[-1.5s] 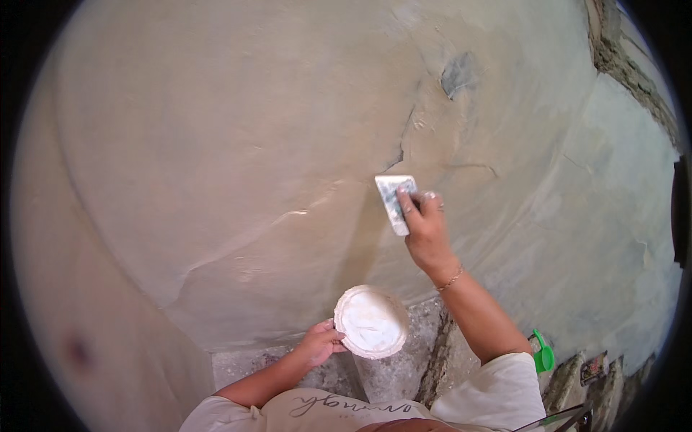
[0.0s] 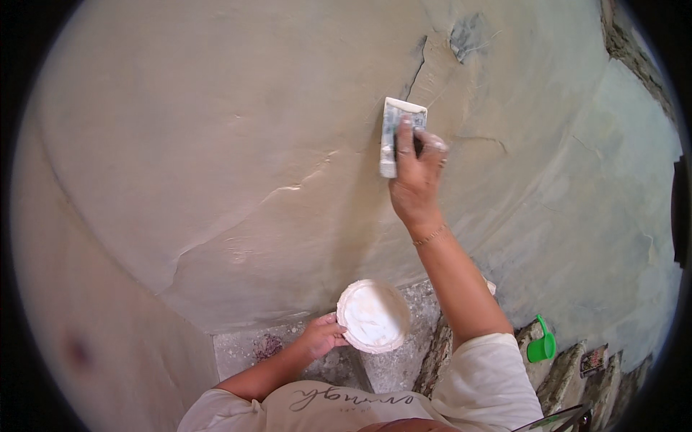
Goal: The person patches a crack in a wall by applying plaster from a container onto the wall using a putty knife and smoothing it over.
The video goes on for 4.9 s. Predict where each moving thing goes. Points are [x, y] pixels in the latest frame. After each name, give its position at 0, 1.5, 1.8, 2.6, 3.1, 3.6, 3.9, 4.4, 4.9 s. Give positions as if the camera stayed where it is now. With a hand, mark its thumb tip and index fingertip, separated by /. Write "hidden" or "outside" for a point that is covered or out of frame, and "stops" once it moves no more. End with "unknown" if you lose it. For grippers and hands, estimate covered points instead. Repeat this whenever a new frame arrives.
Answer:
metal putty knife: [401, 132] [358, 152] [460, 120] [455, 156] [404, 202] [415, 150] [401, 228] [550, 71] [569, 96]
round white plaster container: [373, 316] [373, 312] [371, 312] [366, 314] [363, 319] [368, 329] [356, 332] [367, 337] [363, 338]
left hand: [345, 327]/[352, 315] [344, 325]/[351, 311] [342, 326]/[348, 312] [334, 326]/[343, 311] [330, 331]/[339, 317] [333, 338]/[343, 325] [326, 342]/[334, 328] [335, 347]/[344, 334] [331, 349]/[339, 335]
right hand: [400, 161]/[405, 123] [370, 181]/[367, 142] [453, 140]/[459, 103] [433, 177]/[447, 144] [411, 229]/[419, 193] [417, 180]/[422, 140] [416, 251]/[408, 222] [546, 87]/[544, 62] [561, 120]/[563, 95]

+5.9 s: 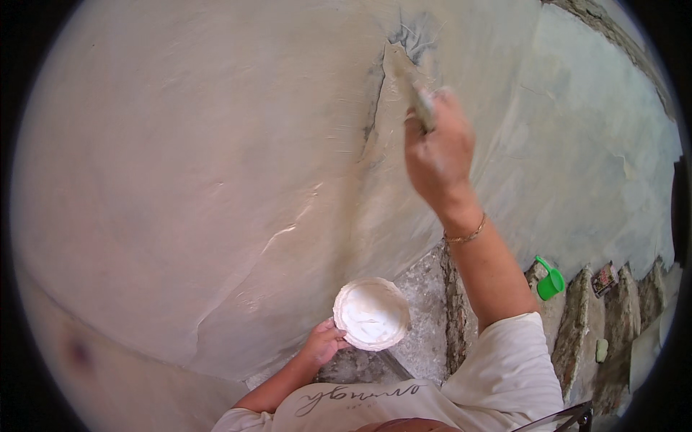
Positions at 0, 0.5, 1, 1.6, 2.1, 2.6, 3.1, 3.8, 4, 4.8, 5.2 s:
metal putty knife: [414, 91] [366, 207] [382, 83] [407, 149] [398, 80] [438, 91] [414, 76] [460, 79] [430, 71] [426, 105] [437, 93]
right hand: [415, 119]/[408, 84] [386, 223]/[373, 195] [402, 100]/[396, 63] [421, 167]/[417, 143] [388, 105]/[384, 93] [440, 99]/[436, 105] [408, 85]/[406, 97] [451, 94]/[445, 91] [426, 85]/[422, 71] [410, 120]/[407, 115] [417, 110]/[411, 103]

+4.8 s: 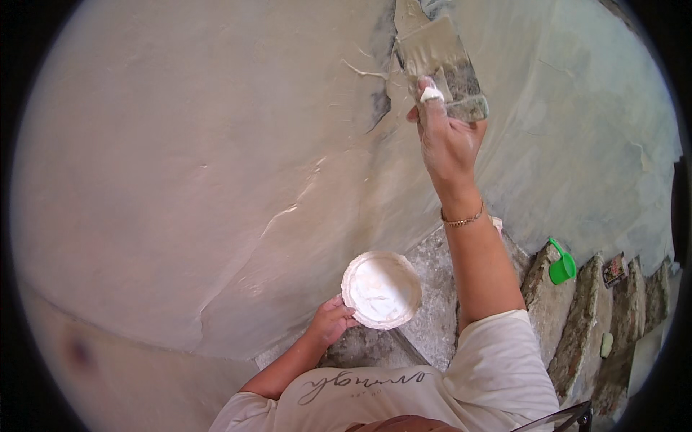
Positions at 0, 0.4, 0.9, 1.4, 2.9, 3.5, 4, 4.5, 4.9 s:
metal putty knife: [442, 70] [454, 58] [445, 67] [416, 127] [418, 34] [389, 70] [451, 33] [438, 30] [439, 28]
right hand: [425, 86]/[421, 81] [433, 75]/[425, 68] [425, 87]/[419, 80] [422, 151]/[414, 138] [418, 48]/[400, 33] [416, 86]/[392, 68] [429, 35]/[414, 27] [423, 33]/[414, 41] [434, 26]/[422, 27]

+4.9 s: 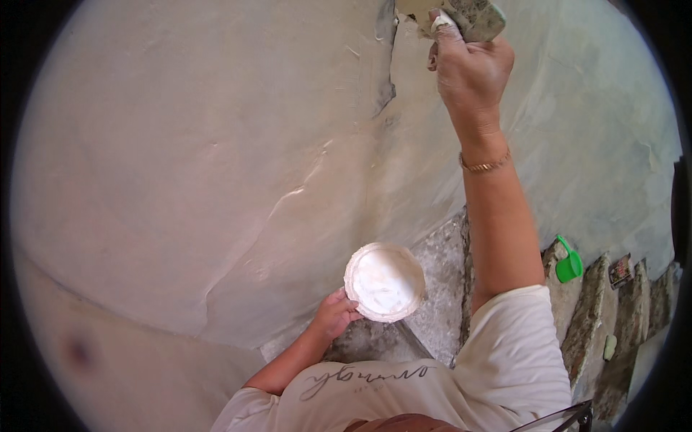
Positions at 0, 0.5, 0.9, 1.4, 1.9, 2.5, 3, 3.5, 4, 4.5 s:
metal putty knife: [452, 15] [448, 20] [458, 18] [479, 15] [386, 75] [428, 237] [402, 270] [401, 241] [380, 254] [402, 272]
round white plaster container: [385, 283] [384, 282] [385, 281] [385, 282] [385, 282] [383, 277] [379, 269] [382, 267] [379, 268] [375, 268]
right hand: [447, 13]/[434, 13] [440, 23]/[429, 24] [448, 23]/[434, 20] [463, 15]/[448, 8] [420, 104]/[407, 76] [431, 242]/[435, 252] [413, 272]/[416, 267] [412, 250]/[414, 248] [397, 260]/[395, 256] [406, 270]/[402, 265]

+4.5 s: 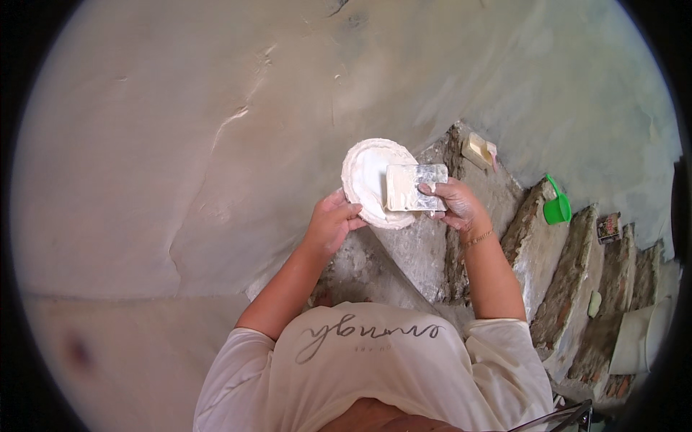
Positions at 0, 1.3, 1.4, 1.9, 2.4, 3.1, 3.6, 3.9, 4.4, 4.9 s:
metal putty knife: [416, 188] [443, 5] outside outside outside outside [428, 52] [453, 142] [424, 162] [391, 167]
right hand: [422, 184]/[416, 181] [440, 23]/outside outside [417, 13]/outside outside outside [438, 85]/[426, 71] [461, 159]/[466, 156] [432, 174]/[443, 177] [407, 176]/[412, 171]

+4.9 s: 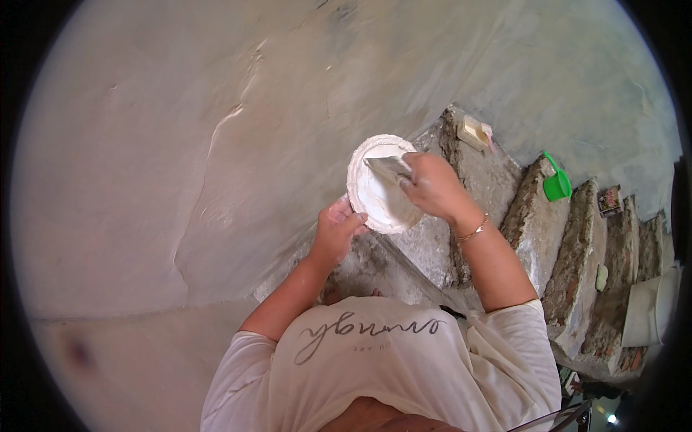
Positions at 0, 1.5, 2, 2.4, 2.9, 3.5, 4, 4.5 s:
metal putty knife: [390, 170] [498, 14] outside outside outside hidden outside hidden
right hand: [407, 178]/[412, 172] [488, 46]/[485, 3] unknown

